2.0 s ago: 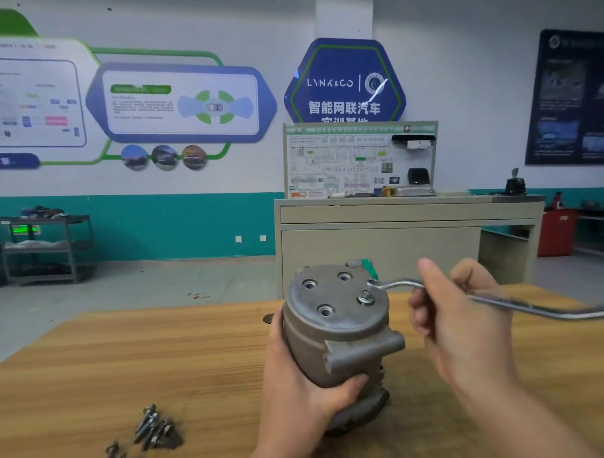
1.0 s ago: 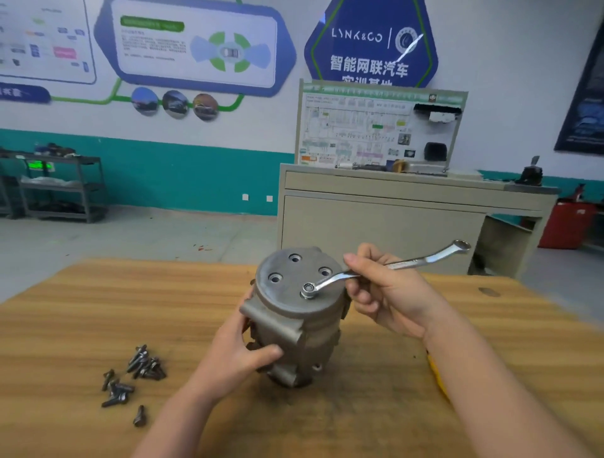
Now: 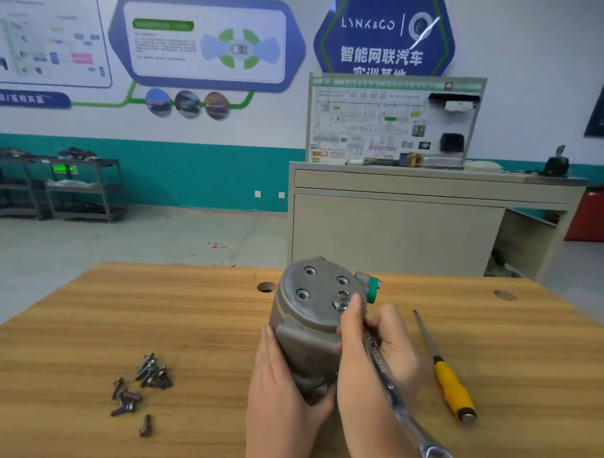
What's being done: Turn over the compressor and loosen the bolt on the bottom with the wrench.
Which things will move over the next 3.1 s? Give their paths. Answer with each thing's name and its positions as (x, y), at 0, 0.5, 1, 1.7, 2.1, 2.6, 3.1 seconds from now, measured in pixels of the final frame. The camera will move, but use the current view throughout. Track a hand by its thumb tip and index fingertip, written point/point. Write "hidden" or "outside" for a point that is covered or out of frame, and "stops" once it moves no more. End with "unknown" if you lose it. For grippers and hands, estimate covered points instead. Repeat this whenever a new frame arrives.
gray metal compressor casing: (315, 323) (308, 324) (301, 325) (298, 326) (297, 326) (308, 327) (300, 326)
silver offset ring wrench: (388, 382) (404, 365) (420, 350) (425, 354) (331, 388) (398, 292) (414, 329)
steel bolt: (341, 305) (328, 308) (316, 310) (310, 309) (310, 307) (323, 311) (314, 310)

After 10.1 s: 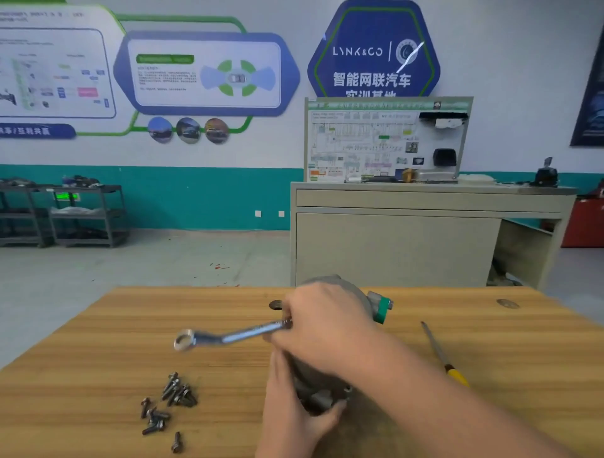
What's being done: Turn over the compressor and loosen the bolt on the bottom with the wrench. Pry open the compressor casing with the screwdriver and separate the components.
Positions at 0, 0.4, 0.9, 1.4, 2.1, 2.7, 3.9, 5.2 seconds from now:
gray metal compressor casing: (326, 364) (344, 324) (343, 338) (343, 340) (333, 339) (328, 337) (312, 342) (329, 348)
compressor front section with black pulley: hidden hidden hidden (335, 401) (332, 402) (327, 397) (335, 389) (386, 332)
silver offset ring wrench: (260, 330) (344, 386) (398, 371) (420, 389) (434, 393) stops
steel bolt: (350, 316) (352, 314) (348, 313) (346, 313) (304, 272) hidden hidden hidden
left hand: (347, 408)/(286, 342) (346, 335)/(360, 293) (359, 310)/(360, 301) (349, 319)/(349, 302) (299, 274)/(302, 262) (149, 383)/(149, 387) (340, 309)/(313, 265) (314, 354)/(296, 297)
right hand: (267, 320)/(283, 313) (314, 349)/(343, 365) (363, 341)/(362, 348) (414, 371)/(396, 368) (339, 384)/(355, 313) (327, 393)/(355, 314) (341, 324)/(324, 334) (361, 315)/(390, 305)

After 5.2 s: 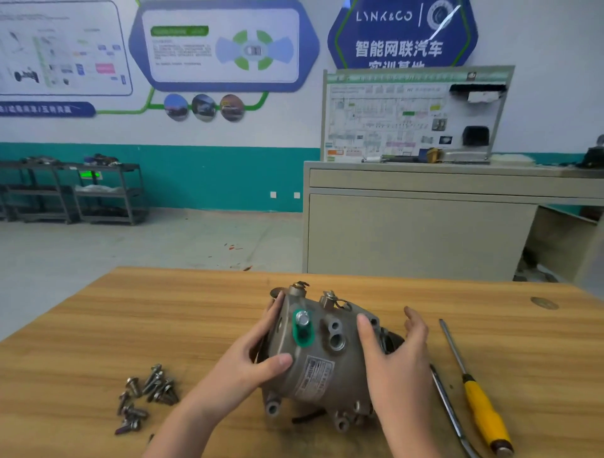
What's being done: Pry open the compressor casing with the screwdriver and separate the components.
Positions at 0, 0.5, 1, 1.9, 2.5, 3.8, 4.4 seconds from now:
gray metal compressor casing: (321, 357) (315, 372) (322, 387) (342, 397) (324, 380) (339, 415) (336, 409)
compressor front section with black pulley: (394, 343) (383, 357) (385, 379) (427, 420) (402, 402) (418, 415) (414, 415)
yellow-handled screwdriver: (473, 387) (473, 387) (473, 387) (473, 387) (473, 387) (475, 374) (490, 263)
left hand: (300, 366)/(287, 291) (287, 407)/(278, 314) (317, 359)/(310, 334) (334, 416)/(309, 331) (297, 401)/(270, 324) (396, 400)/(370, 330) (397, 432)/(380, 336)
right hand: (365, 317)/(402, 304) (367, 337)/(371, 326) (365, 363)/(376, 349) (427, 352)/(407, 333) (411, 361)/(405, 342) (473, 387)/(489, 388) (511, 151)/(500, 173)

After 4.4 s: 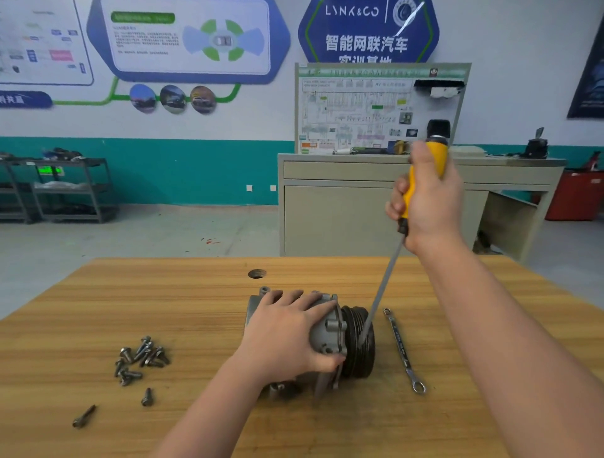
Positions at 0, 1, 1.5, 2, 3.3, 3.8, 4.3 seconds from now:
gray metal compressor casing: (300, 345) (299, 344) (299, 344) (292, 358) (288, 342) (286, 341) (277, 352)
compressor front section with black pulley: (357, 342) (356, 350) (353, 341) (344, 368) (359, 342) (359, 344) (355, 358)
yellow-handled screwdriver: (404, 225) (289, 226) (333, 201) (228, 272) (412, 358) stops
left hand: (346, 357)/(336, 294) (345, 362)/(320, 297) (344, 357)/(320, 292) (341, 345)/(321, 318) (317, 377)/(320, 406) (342, 331)/(352, 343) (283, 395)/(283, 400)
right hand: (418, 144)/(413, 159) (251, 187)/(267, 199) (328, 124)/(333, 139) (200, 287)/(209, 264) (328, 274)/(328, 278) (301, 304)/(309, 310) (299, 305)/(303, 306)

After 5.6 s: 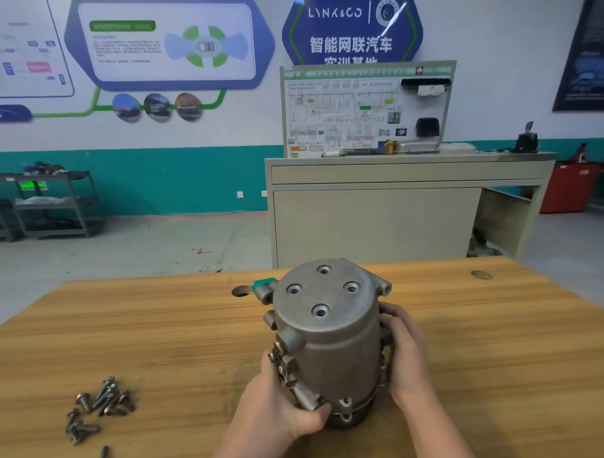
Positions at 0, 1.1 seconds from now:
gray metal compressor casing: (328, 335) (214, 335)
compressor front section with black pulley: (349, 415) (299, 409)
left hand: (330, 412)/(293, 343) (159, 338)/(254, 365)
right hand: (377, 313)/(366, 310) (196, 280)/(210, 287)

